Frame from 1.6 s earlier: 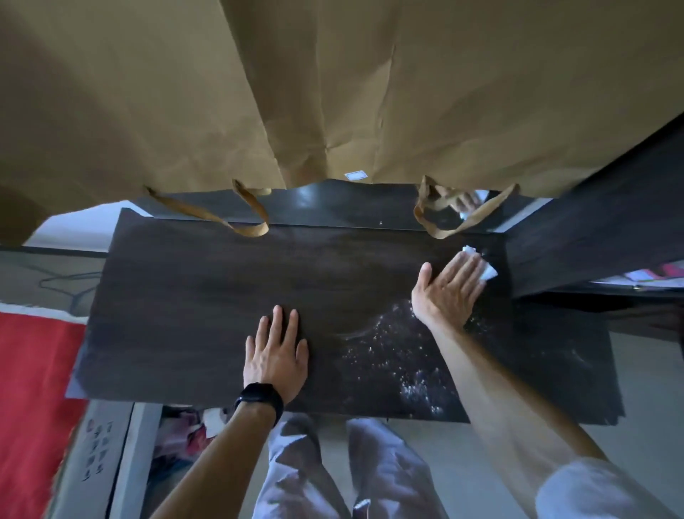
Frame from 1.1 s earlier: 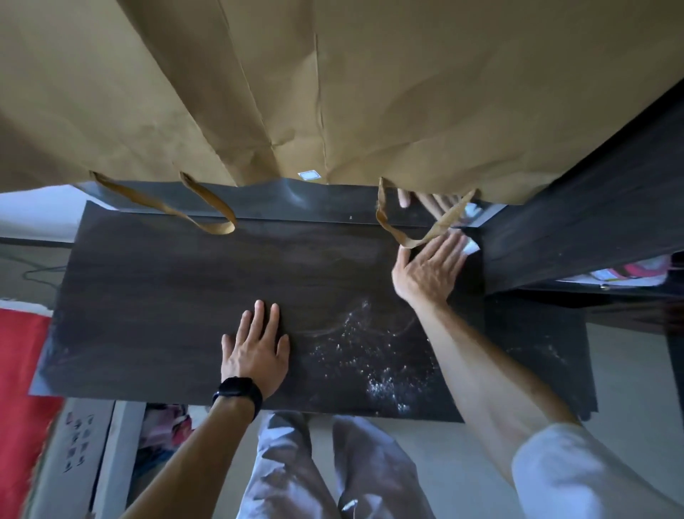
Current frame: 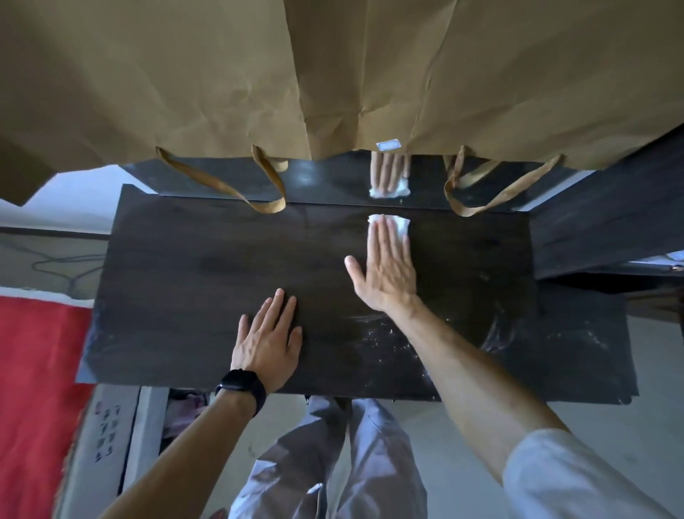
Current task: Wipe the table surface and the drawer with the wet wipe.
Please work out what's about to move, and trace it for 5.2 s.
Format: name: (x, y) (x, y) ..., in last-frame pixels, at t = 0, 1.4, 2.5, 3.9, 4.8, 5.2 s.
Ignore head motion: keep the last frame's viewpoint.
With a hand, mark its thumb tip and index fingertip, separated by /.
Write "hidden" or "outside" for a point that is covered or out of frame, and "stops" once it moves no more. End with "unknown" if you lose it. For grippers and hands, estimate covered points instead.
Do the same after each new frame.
white wet wipe: (391, 225) (428, 297) (342, 244) (526, 340) (540, 321) (394, 302)
left hand: (297, 323)/(290, 293) (231, 364)/(217, 328) (232, 360)/(223, 325) (310, 345)/(304, 310) (305, 347)/(302, 312) (278, 365)/(278, 330)
right hand: (351, 258)/(379, 223) (383, 317)/(416, 292) (314, 274)/(330, 240) (477, 308)/(519, 323) (491, 319)/(525, 305) (347, 324)/(379, 294)

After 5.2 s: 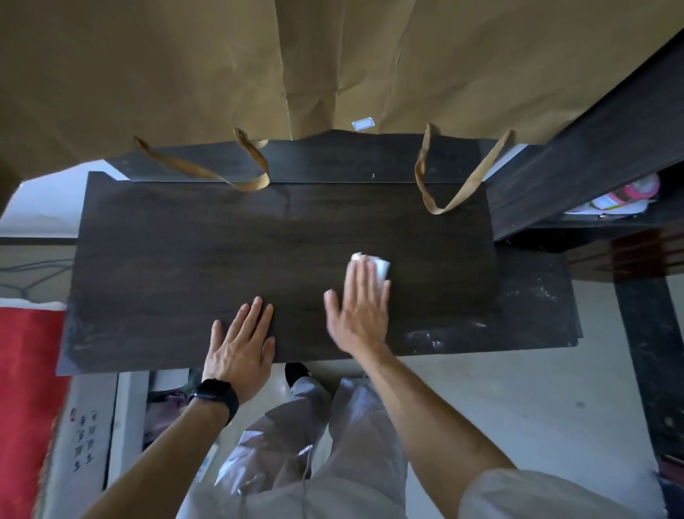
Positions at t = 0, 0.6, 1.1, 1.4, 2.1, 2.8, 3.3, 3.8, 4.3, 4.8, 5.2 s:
white wet wipe: (374, 268) (467, 319) (332, 311) (477, 298) (511, 323) (350, 280) (170, 270) (147, 343) (348, 294) (497, 279) (510, 325)
left hand: (270, 335)/(266, 304) (261, 359)/(252, 326) (283, 361)/(275, 329) (338, 355)/(329, 324) (381, 344)/(365, 313) (211, 356)/(197, 325) (62, 392)/(44, 371) (77, 381)/(70, 351) (240, 366)/(235, 334) (344, 345)/(329, 313) (434, 351)/(423, 321)
right hand: (332, 291)/(360, 262) (430, 335)/(454, 312) (316, 349)/(323, 311) (448, 322)/(464, 293) (504, 323)/(504, 320) (316, 309)/(334, 275) (130, 306)/(154, 266) (150, 386)/(137, 352) (310, 316)/(334, 287) (472, 295)/(486, 273) (510, 328)/(501, 320)

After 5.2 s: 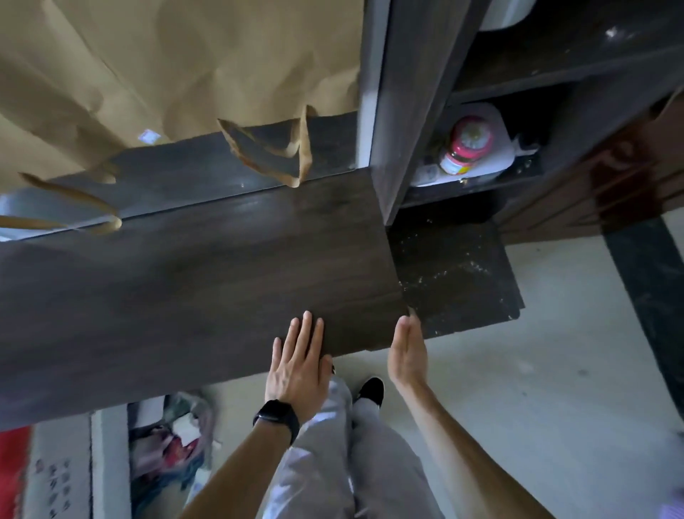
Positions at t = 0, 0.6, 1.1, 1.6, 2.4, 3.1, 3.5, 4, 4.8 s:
white wet wipe: (411, 312) (405, 310) (407, 317) (406, 311) (426, 280) (403, 267) (403, 236) (433, 202) (455, 188)
left hand: (324, 356)/(316, 325) (371, 313)/(359, 283) (403, 300)/(391, 268) stops
right hand: (405, 317)/(407, 308) (408, 323)/(405, 309) (421, 339)/(408, 311) (426, 339)/(414, 314) (428, 310)/(434, 282) (409, 297)/(406, 268) (402, 262)/(406, 234) (417, 224)/(435, 204) (428, 206)/(453, 192)

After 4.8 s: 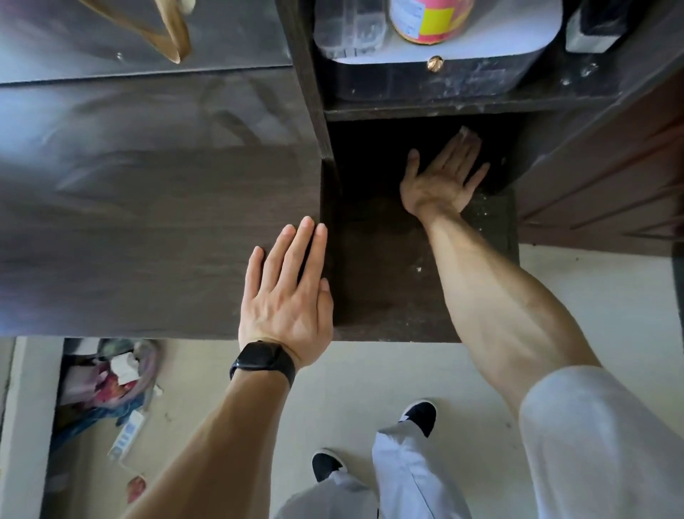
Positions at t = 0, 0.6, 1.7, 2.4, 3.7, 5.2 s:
white wet wipe: (465, 135) (404, 186) (461, 198) (434, 184) (360, 285) (414, 281)
right hand: (419, 156)/(464, 142) (374, 220)/(404, 189) (419, 225)/(457, 202) (404, 215)/(436, 187) (352, 331)/(364, 292) (387, 326)/(413, 287)

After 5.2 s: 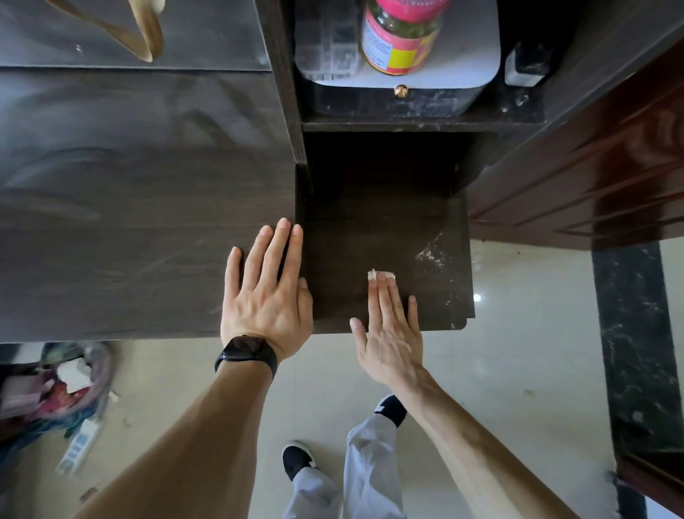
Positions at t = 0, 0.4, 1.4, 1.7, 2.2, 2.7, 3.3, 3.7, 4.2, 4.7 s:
white wet wipe: (381, 276) (354, 283) (460, 210) (454, 252) (460, 205) (462, 264) (354, 247) (468, 261) (459, 280) (460, 259)
right hand: (357, 318)/(380, 282) (343, 327)/(356, 288) (415, 226)/(456, 214) (411, 278)/(451, 257) (423, 229)/(459, 208) (430, 294)/(461, 269) (339, 289)/(355, 254) (437, 288)/(468, 267) (438, 314)/(460, 284) (445, 293)/(461, 263)

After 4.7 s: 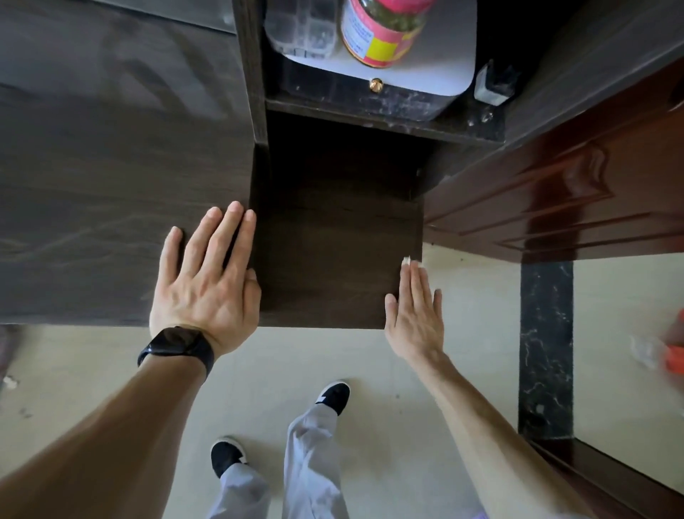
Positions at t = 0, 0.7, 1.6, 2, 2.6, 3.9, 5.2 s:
white wet wipe: (411, 262) (418, 239) (338, 299) (403, 321) (409, 334) (409, 266) (273, 322)
right hand: (394, 294)/(412, 266) (394, 269)/(417, 246) (306, 333)/(333, 302) (415, 313)/(411, 298) (425, 322)/(415, 326) (418, 243)/(414, 237) (283, 358)/(282, 320)

